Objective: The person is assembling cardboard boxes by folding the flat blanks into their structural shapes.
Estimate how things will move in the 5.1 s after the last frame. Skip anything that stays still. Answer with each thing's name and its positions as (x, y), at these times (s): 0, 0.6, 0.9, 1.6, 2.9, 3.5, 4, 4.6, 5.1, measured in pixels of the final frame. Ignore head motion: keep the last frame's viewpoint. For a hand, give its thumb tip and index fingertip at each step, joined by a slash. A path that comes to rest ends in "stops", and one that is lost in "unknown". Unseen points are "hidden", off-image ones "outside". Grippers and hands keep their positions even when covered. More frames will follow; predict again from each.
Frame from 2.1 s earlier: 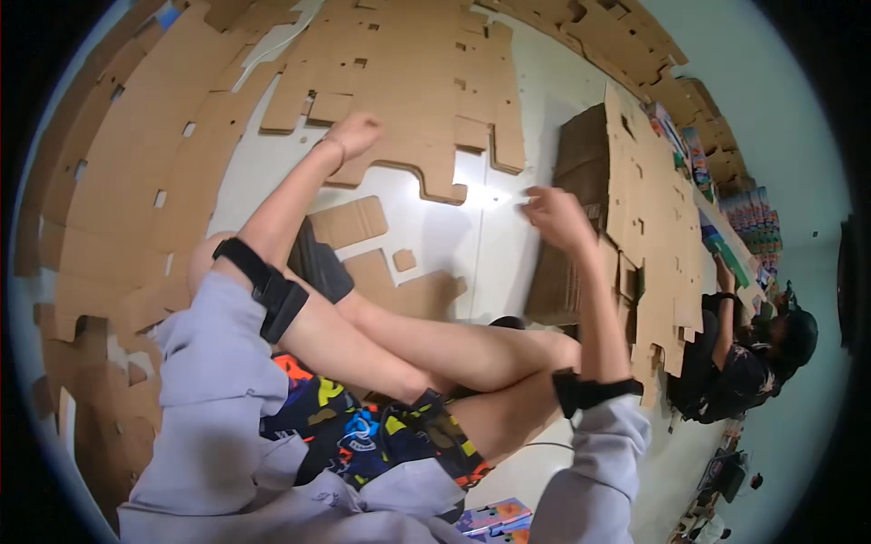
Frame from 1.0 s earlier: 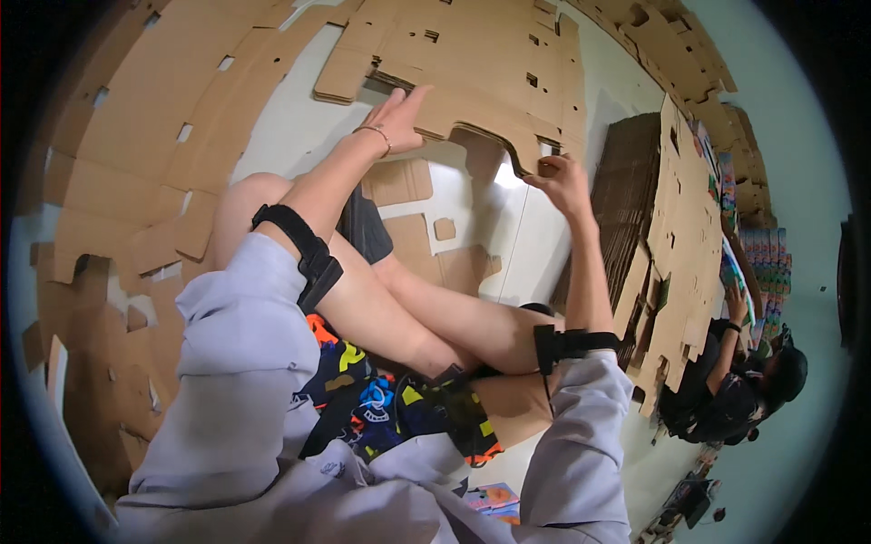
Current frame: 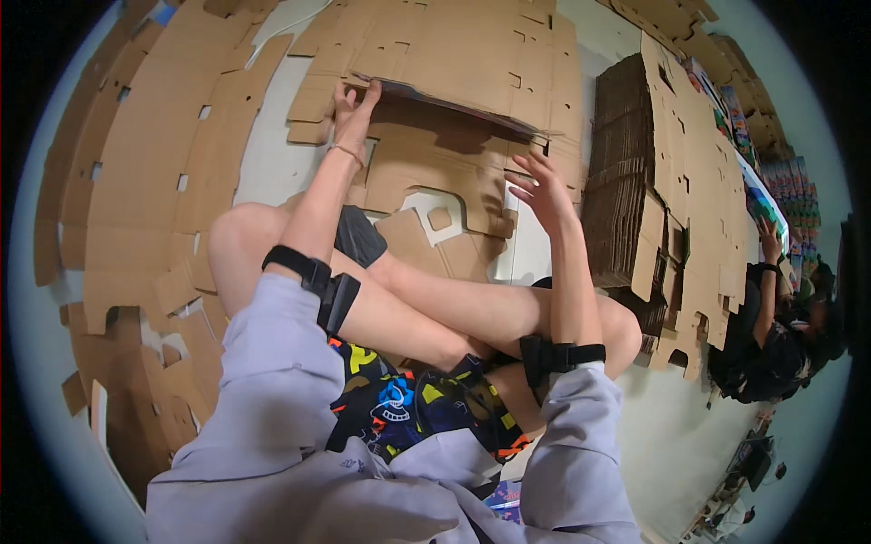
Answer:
cardboard box blank with blue peach print: (456, 48) (465, 39) (477, 26) (470, 52) (469, 77) (480, 53) (475, 64) (466, 81) (467, 79)
left hand: (374, 82)/(340, 83) (381, 85)/(388, 84) (329, 81)/(368, 65) (388, 83)/(408, 85) (427, 119)/(426, 119) (390, 91)/(403, 68) (425, 111)/(425, 92) (417, 132)/(398, 121) (450, 167)/(453, 126)
right hand: (535, 158)/(532, 150) (511, 137)/(525, 128) (538, 131)/(559, 119) (605, 183)/(589, 186) (522, 147)/(506, 154) (565, 137)/(545, 133) (557, 155)/(559, 143) (497, 151)/(493, 153) (486, 161)/(527, 152)

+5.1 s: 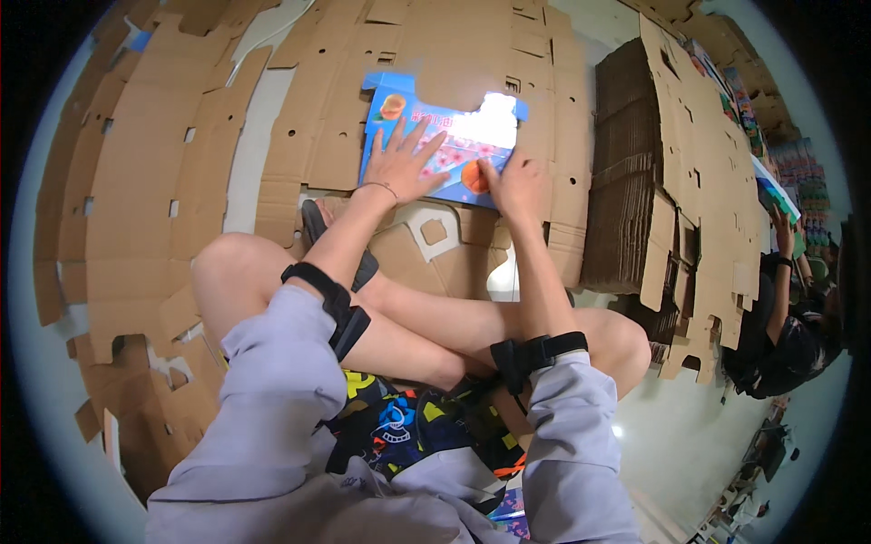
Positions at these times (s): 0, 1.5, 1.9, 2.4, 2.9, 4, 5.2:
cardboard box blank with blue peach print: (456, 78) (436, 84) (438, 83) (428, 67) (426, 63) (438, 64) (436, 72)
left hand: (444, 174)/(444, 130) (430, 156)/(427, 121) (429, 156)/(427, 120) (303, 82)/(298, 85) (251, 120)/(252, 109) (275, 142)/(266, 101) (345, 147)/(343, 96)
right hand: (483, 164)/(526, 152) (513, 180)/(518, 137) (457, 180)/(509, 150) (464, 178)/(512, 146) unknown

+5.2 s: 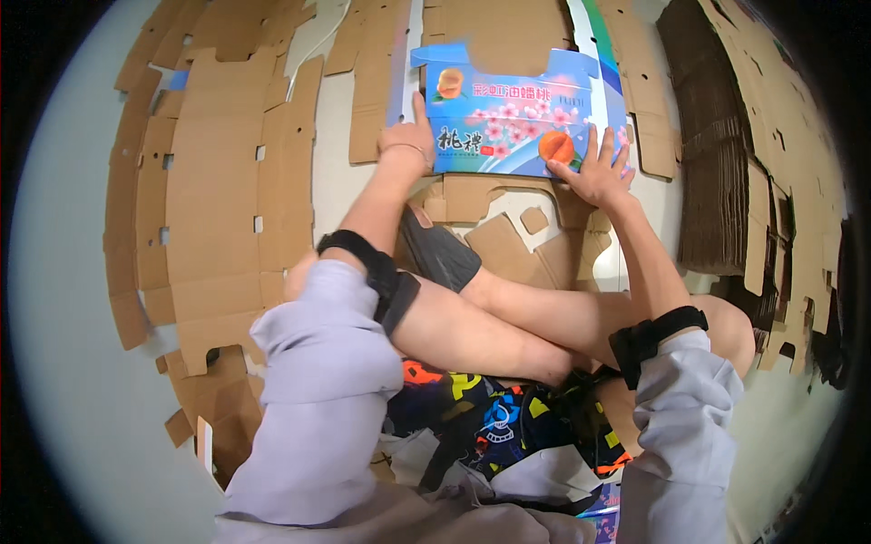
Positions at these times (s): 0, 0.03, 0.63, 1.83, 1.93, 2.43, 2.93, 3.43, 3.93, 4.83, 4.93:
left hand: (429, 140)/(414, 89) (427, 137)/(412, 87) (446, 119)/(426, 95) (430, 118)/(385, 96) (429, 116)/(385, 97) (447, 118)/(423, 90) stops

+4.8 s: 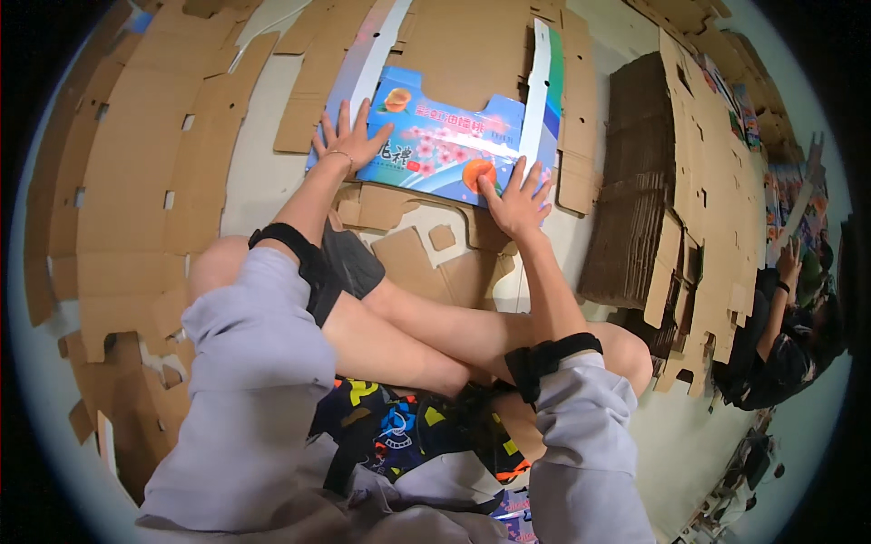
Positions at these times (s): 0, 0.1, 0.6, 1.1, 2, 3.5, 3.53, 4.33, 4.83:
cardboard box blank with blue peach print: (456, 75) (449, 74) (447, 78) (453, 83) (449, 81) (457, 85) (458, 86) (464, 86) (472, 93)
left hand: (387, 130)/(362, 101) (388, 135)/(360, 102) (388, 139)/(359, 103) (389, 142)/(363, 103) (389, 141)/(363, 108) (389, 142)/(367, 107) (389, 142)/(367, 108) (375, 101)/(352, 77) (384, 100)/(352, 69)

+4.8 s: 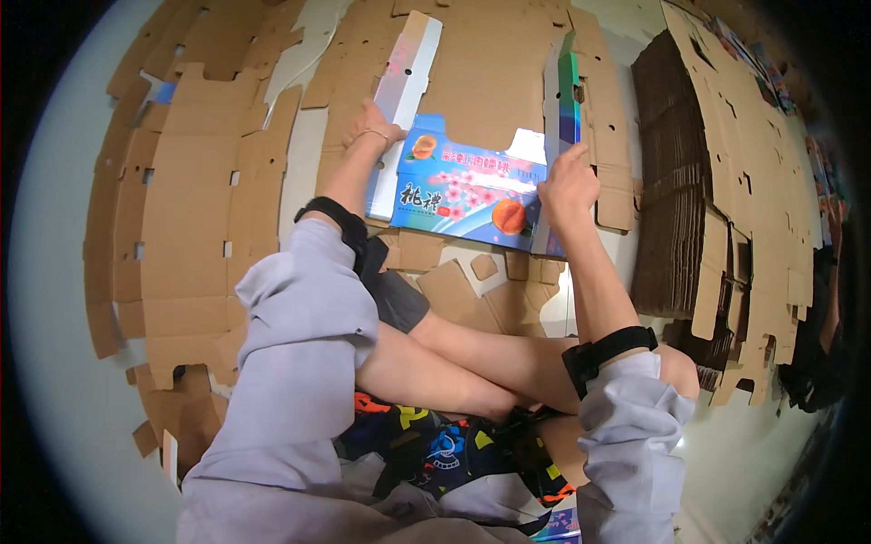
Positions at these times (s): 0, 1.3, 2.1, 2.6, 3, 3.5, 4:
cardboard box blank with blue peach print: (486, 112) (475, 116) (466, 114) (472, 113) (489, 130) outside (413, 84)
left hand: (405, 134)/(368, 109) (393, 151)/(378, 109) (395, 138)/(379, 99) (421, 143)/(397, 117) (400, 153)/(382, 133) (287, 87)/(271, 77) (300, 124)/(332, 135)
right hand: (555, 182)/(586, 147) (551, 167)/(573, 145) (514, 152)/(544, 126) (537, 156)/(540, 121) (576, 179)/(586, 167) (761, 51)/(748, 54) (456, 341)/(441, 312)

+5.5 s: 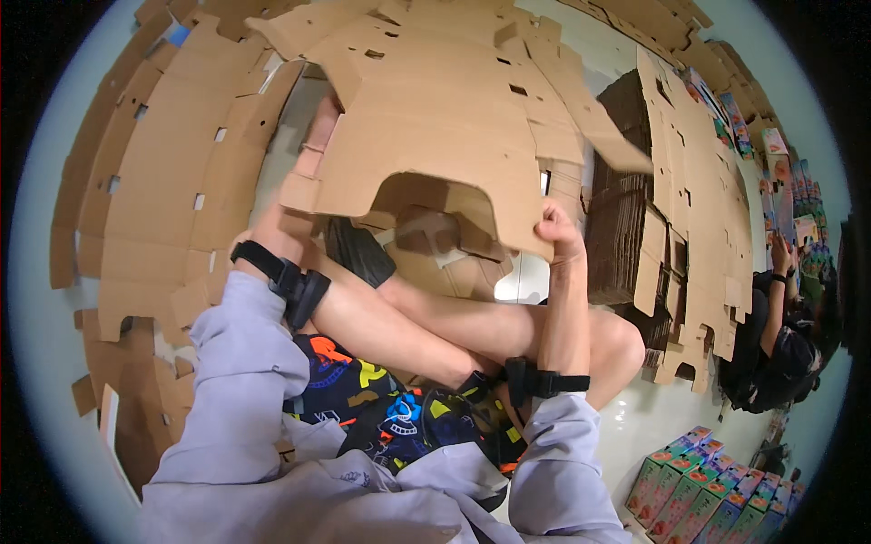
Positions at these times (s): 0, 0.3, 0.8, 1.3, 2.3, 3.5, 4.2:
cardboard box blank with blue peach print: (442, 75) (464, 85) (474, 93) (472, 104) (468, 104) (469, 104) (470, 96)
left hand: (336, 87)/(356, 77) (388, 107)/(398, 97) (416, 124)/(419, 110) (425, 152)/(432, 165) (420, 168)/(416, 167) (413, 129)/(408, 147) (421, 121)/(423, 114)
right hand: (540, 230)/(519, 223) (592, 197)/(526, 176) (566, 171)/(531, 167) (525, 179)/(506, 188) (503, 188)/(497, 190) (536, 167)/(529, 179) (554, 168)/(542, 161)

